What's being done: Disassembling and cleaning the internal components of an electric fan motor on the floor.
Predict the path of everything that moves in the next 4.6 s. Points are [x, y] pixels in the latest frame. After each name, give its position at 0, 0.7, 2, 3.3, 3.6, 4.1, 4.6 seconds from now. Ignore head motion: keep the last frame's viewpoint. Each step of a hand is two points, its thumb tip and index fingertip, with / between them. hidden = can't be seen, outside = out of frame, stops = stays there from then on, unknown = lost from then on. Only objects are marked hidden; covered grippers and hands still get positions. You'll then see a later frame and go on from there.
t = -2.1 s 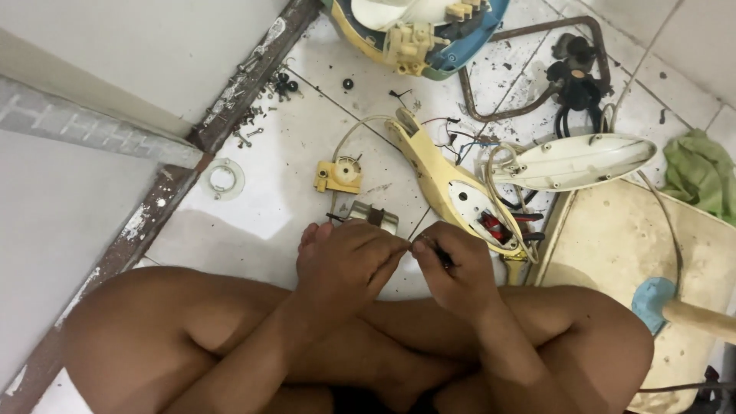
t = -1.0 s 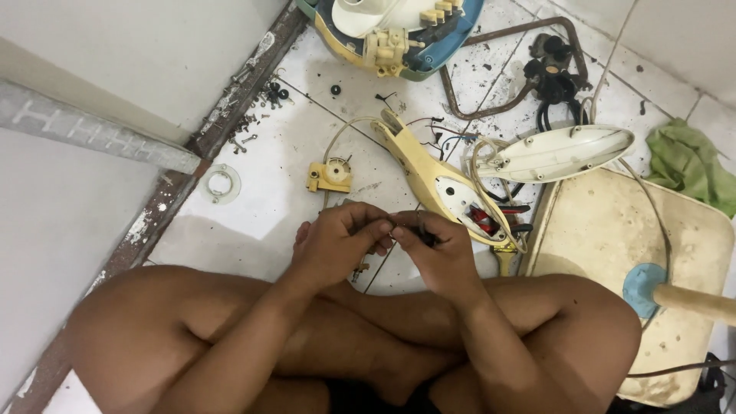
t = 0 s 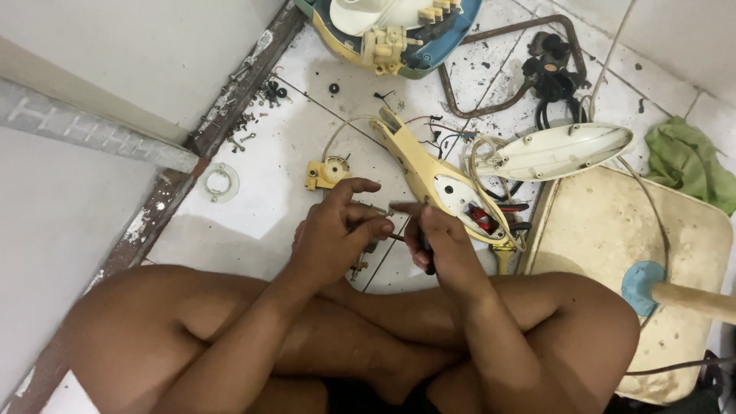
black-handled screwdriver: [428, 255] [423, 255] [416, 233] hidden [417, 228] [435, 228] [454, 229]
perforated metal motor end cap: [342, 211] [342, 211] [342, 211] [382, 196] [377, 199] [334, 171] [329, 154]
rusty motor stator with wires: [356, 215] [356, 215] [356, 215] [399, 214] [398, 215] [386, 220] [409, 211]
metal motor housing with rotor and shaft: [373, 219] [373, 219] [373, 219] [411, 224] [406, 227] [398, 234] [413, 221]
yellow timer switch: [328, 174] [328, 174] [328, 174] [328, 174] [328, 174] [336, 184] [345, 195]
left hand: [385, 227]/[377, 195] [381, 223]/[372, 195] [342, 188]/[338, 176] [402, 245]/[378, 164] [405, 234]/[378, 172] [365, 194]/[335, 139] [356, 158]/[324, 145]
right hand: [430, 206]/[396, 214] [424, 206]/[393, 217] [408, 240]/[409, 230] [377, 241]/[409, 180] [369, 243]/[409, 180] [374, 242]/[402, 194] [393, 255]/[426, 188]

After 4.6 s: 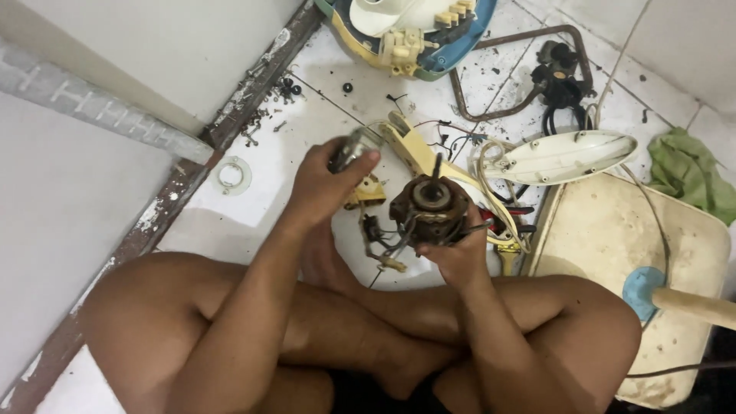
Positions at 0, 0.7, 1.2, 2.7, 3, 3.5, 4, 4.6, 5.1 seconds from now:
black-handled screwdriver: [471, 229] hidden hidden [568, 303] [569, 311] [571, 333] [570, 319] [559, 282] [555, 276]
perforated metal motor end cap: [354, 151] [324, 145] [320, 164] [406, 180] stops
rusty motor stator with wires: [430, 208] [483, 214] [522, 220] [516, 253] [517, 252] [526, 270] [522, 266] [520, 232] [512, 248]
metal motor housing with rotor and shaft: [434, 219] [486, 221] [526, 228] [510, 253] [511, 252] [520, 269] [511, 265] [511, 230] [493, 265]
yellow timer switch: [366, 192] [383, 211] [430, 214] [454, 223] [454, 223] [454, 223] [454, 223] [432, 220] [448, 205]
long yellow fan neck housing: [442, 173] [468, 185] [528, 196] [546, 220] stops
small black capacitor: [371, 228] [421, 242] [460, 243] hidden [448, 231] hidden hidden hidden hidden
left hand: [379, 156]/[345, 144] [314, 123]/[327, 142] [334, 184]/[308, 153] [483, 288]/[484, 271] [484, 289]/[496, 276] [495, 298]/[489, 286] [504, 306]/[498, 309] [480, 268]/[489, 243] [497, 268]/[503, 258]
right hand: [410, 253]/[445, 189] [470, 279]/[483, 194] [495, 297]/[524, 190] [472, 272]/[562, 226] [491, 263]/[567, 242] [498, 272]/[580, 268] [489, 281]/[558, 235] [464, 274]/[553, 204] [505, 310]/[510, 205]

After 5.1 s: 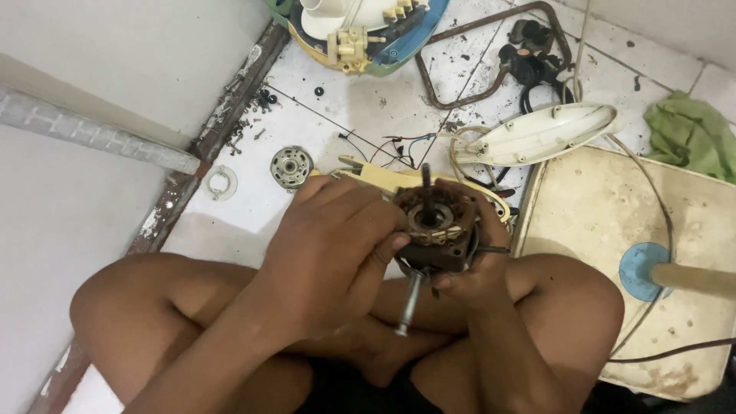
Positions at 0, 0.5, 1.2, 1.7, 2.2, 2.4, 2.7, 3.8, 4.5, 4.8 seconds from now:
black-handled screwdriver: [489, 250] [487, 232] [473, 239] [460, 236] [467, 249] [485, 240] [467, 239] [447, 268] hidden hidden
rusty motor stator with wires: [437, 224] [431, 233] [418, 240] [348, 185] [151, 55] [51, 13] outside [381, 33] [173, 45] [69, 142]
metal motor housing with rotor and shaft: [430, 244] [434, 268] [423, 276] [410, 254] [530, 213] [563, 201] [528, 206] [417, 215] [369, 230] [382, 216]
yellow timer switch: [317, 179] [313, 181] hidden hidden [321, 179] [336, 159] [332, 158] [344, 27] hidden hidden
long yellow fan neck housing: [408, 182] [408, 182] [408, 182] [408, 182] [408, 182] [408, 182] [408, 182] [391, 173] [379, 249] [383, 275]
small black capacitor: hidden hidden hidden hidden hidden [204, 93] [311, 83] [386, 126] [316, 162] [340, 217]
left hand: [399, 241]/[402, 230] [410, 245]/[403, 225] [396, 241]/[397, 232] [304, 189]/[306, 190] [46, 41]/[75, 27] [0, 1]/outside outside [351, 39]/[364, 46] [251, 28]/[284, 26] [239, 56]/[292, 48]
right hand: [433, 287]/[448, 184] [467, 261]/[417, 199] [444, 276]/[420, 197] [429, 287]/[395, 213] [599, 213]/[509, 171] [630, 205]/[534, 164] [589, 203]/[507, 161] [406, 248]/[401, 195] [357, 255]/[371, 216] [365, 242]/[387, 208]

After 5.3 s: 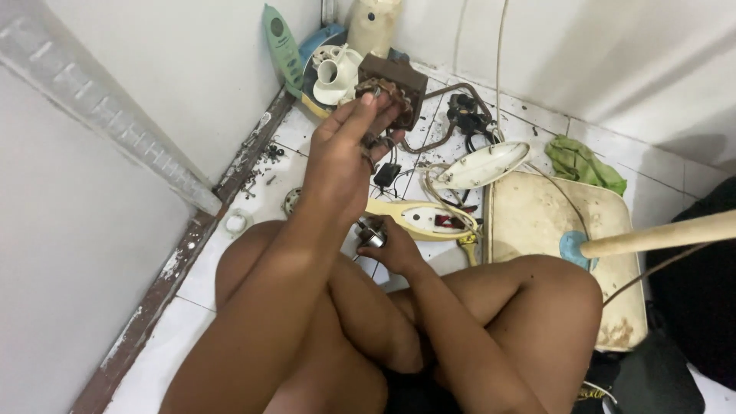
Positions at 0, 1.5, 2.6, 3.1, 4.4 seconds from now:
black-handled screwdriver: hidden [396, 197] [411, 220] [430, 228] [423, 199]
rusty motor stator with wires: [391, 92] [346, 168] [355, 172] stops
metal motor housing with rotor and shaft: [370, 231] [389, 201] [407, 190] [385, 187] [392, 179]
long yellow fan neck housing: [416, 219] [413, 168] stops
small black capacitor: [388, 175] [336, 191] hidden hidden hidden
left hand: [370, 93]/[381, 97] [342, 169]/[343, 172] [391, 195]/[388, 157] [391, 211]/[383, 161] [389, 203]/[384, 157]
right hand: [357, 253]/[373, 223] [387, 201]/[401, 193] [420, 190]/[416, 192] [416, 202]/[420, 178] [416, 186]/[422, 171]

